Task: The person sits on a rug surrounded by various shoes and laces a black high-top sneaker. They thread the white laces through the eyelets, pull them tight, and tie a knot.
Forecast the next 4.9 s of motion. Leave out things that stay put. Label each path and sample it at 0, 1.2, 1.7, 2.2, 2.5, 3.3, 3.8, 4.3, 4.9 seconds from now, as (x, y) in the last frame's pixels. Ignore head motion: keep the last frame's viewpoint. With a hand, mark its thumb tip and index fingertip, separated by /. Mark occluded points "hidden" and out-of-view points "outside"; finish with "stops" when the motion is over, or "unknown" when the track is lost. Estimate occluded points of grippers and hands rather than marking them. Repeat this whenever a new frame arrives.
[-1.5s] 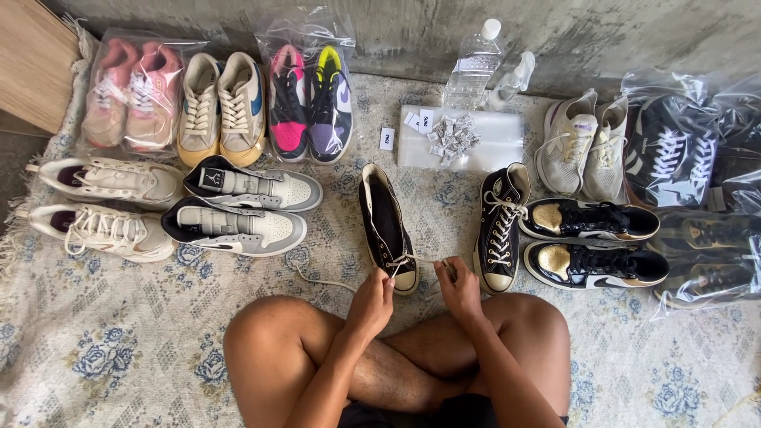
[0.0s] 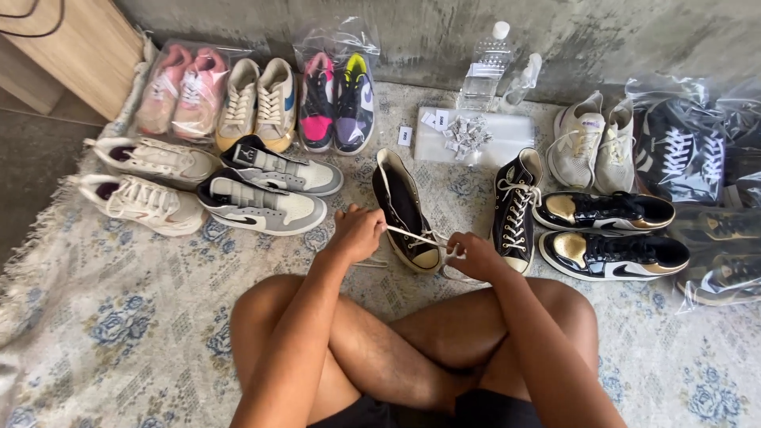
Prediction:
white shoelace: (422, 239) (423, 237) (418, 236) (430, 231) (441, 228) (434, 232) (428, 240) (430, 236) (438, 232)
left hand: (383, 227)/(379, 233) (378, 226)/(377, 228) (402, 240)/(400, 240) (401, 239)/(398, 242) (396, 237)/(394, 241) (392, 225)/(392, 226) (418, 251)/(417, 252) (410, 240)/(407, 242) (399, 235)/(396, 239)
right hand: (450, 263)/(452, 251) (455, 253)/(462, 248) (419, 243)/(411, 231) (452, 228)/(448, 234) (479, 215)/(472, 219) (466, 240)/(474, 238) (424, 252)/(421, 245) (439, 241)/(439, 244) (474, 228)/(466, 236)

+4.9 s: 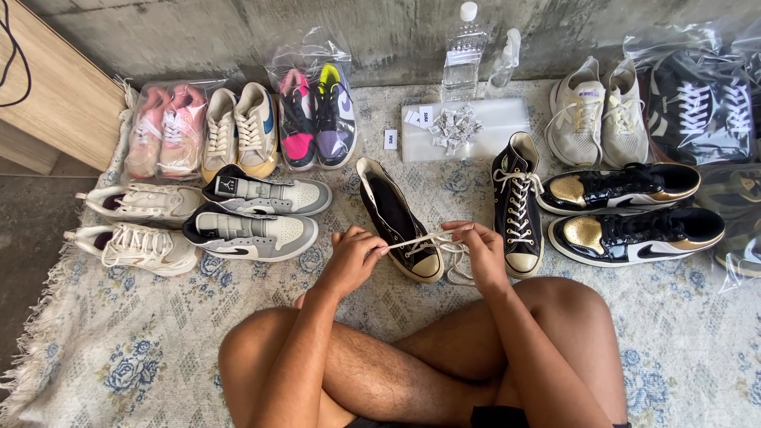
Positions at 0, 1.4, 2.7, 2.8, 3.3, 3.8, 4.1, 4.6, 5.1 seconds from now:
black high-top sneaker: (398, 220) (398, 220) (394, 219) (394, 220) (394, 232) (388, 243) (389, 244) (393, 242) (396, 244)
white shoelace: (424, 241) (422, 245) (420, 247) (416, 249) (415, 260) (413, 264) (414, 264) (420, 258) (416, 258)
left hand: (384, 250)/(383, 254) (387, 262)/(389, 258) (394, 241)/(382, 253) (395, 235)/(386, 252) (387, 251)/(384, 257) (379, 256)/(376, 258) (378, 257)/(378, 263) (412, 256)/(414, 249) (402, 254)/(406, 256)
right hand: (461, 232)/(453, 242) (455, 245)/(454, 250) (431, 246)/(436, 234) (424, 240)/(433, 223) (410, 232)/(415, 224) (412, 238)/(418, 237) (417, 238)/(418, 241) stops

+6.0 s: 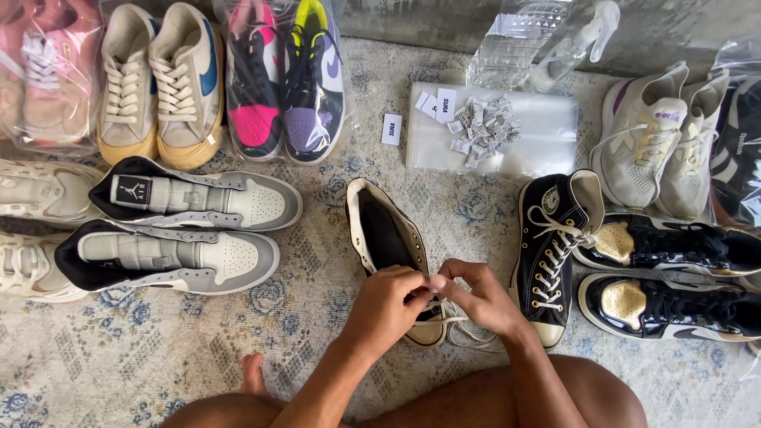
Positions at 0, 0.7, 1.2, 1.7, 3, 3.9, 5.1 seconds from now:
black high-top sneaker: (392, 253) (391, 254) (388, 252) (388, 253) (388, 248) (398, 250) (419, 270)
white shoelace: (441, 304) (445, 311) (427, 311) (437, 307) (418, 304) (471, 281) (421, 320)
left hand: (428, 296)/(433, 285) (428, 303)/(418, 293) (421, 296)/(416, 291) (408, 284)/(413, 281) (383, 315)/(382, 311) (396, 319)/(376, 302) (420, 318)/(426, 314)
right hand: (434, 281)/(438, 297) (456, 308)/(455, 314) (429, 312)/(432, 327) (441, 307)/(445, 320) (437, 316)/(438, 309) (411, 315)/(416, 312) (438, 308)/(426, 308)

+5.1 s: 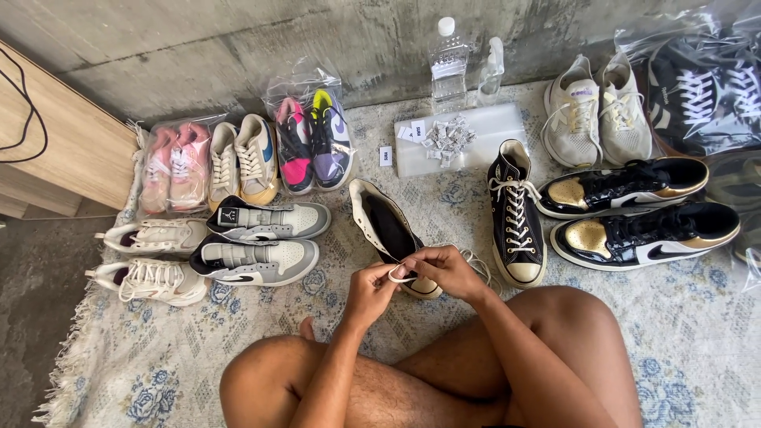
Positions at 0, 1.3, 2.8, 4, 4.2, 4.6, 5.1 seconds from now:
white shoelace: (402, 275) (384, 258) (403, 270) (400, 274) (396, 272) (396, 274) (402, 276)
left hand: (401, 272)/(406, 271) (290, 252)/(309, 244) (380, 274)/(383, 274) (388, 265)/(394, 269) (385, 262)/(392, 267) (384, 266)/(388, 270) (393, 280)/(387, 277)
right hand: (413, 264)/(405, 266) (435, 248)/(434, 249) (417, 253)/(415, 251) (415, 275)/(415, 274) (415, 274)/(413, 274) (411, 273)/(410, 274) (411, 255)/(421, 249)

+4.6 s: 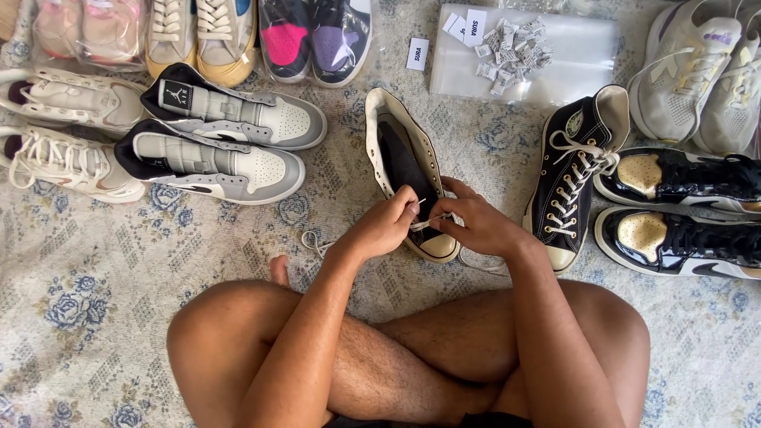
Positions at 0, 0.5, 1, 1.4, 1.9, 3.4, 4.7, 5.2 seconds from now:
black high-top sneaker: (408, 174) (411, 177) (414, 182) (418, 183) stops
white shoelace: (421, 224) (426, 225) (430, 225) (434, 225) (432, 231) (441, 223) (432, 227) (432, 227)
left hand: (408, 210)/(411, 216) (414, 228)/(406, 222) (414, 199)/(390, 214) (432, 201)/(390, 196) (424, 194)/(397, 194) (441, 223)/(440, 206) (426, 212)/(428, 181) (430, 217)/(423, 182)
right hand: (441, 225)/(437, 224) (442, 199)/(455, 192) (449, 189)/(443, 197) (454, 189)/(449, 197) (455, 193)/(450, 201) (445, 188)/(453, 177) (451, 166)/(444, 169) (455, 167)/(448, 170)

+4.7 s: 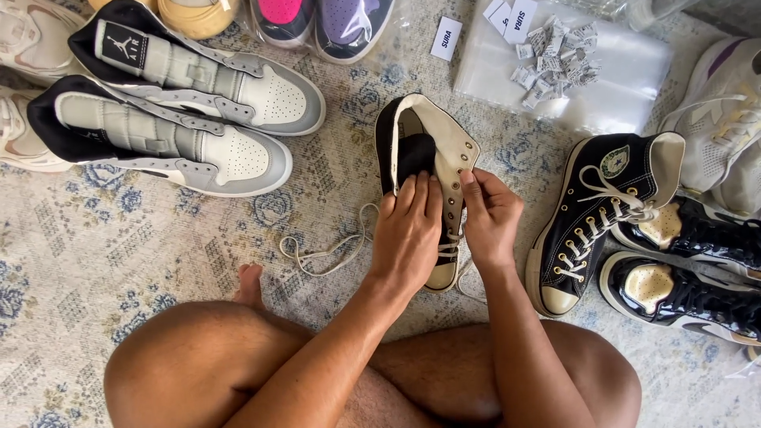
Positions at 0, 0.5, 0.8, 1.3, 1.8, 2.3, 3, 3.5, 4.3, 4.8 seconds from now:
black high-top sneaker: (430, 184) (433, 185) (429, 182) (415, 187) (418, 189) (439, 204) (457, 193) (455, 182) stops
left hand: (426, 217)/(435, 182) (430, 222)/(428, 181) (431, 196)/(429, 182) (408, 171)/(364, 168) (399, 182)/(383, 154) (403, 170)/(399, 150) (409, 216)/(407, 212) (422, 249)/(401, 227) (418, 236)/(420, 239) (399, 252)/(401, 260)
right hand: (469, 173)/(459, 174) (471, 173)/(460, 173) (470, 175)/(459, 176) (427, 196)/(427, 181) (408, 204)/(438, 167) (449, 181)/(514, 138) (481, 170)/(517, 133) (477, 168)/(489, 147) (445, 238)/(433, 224) (457, 263)/(446, 265)

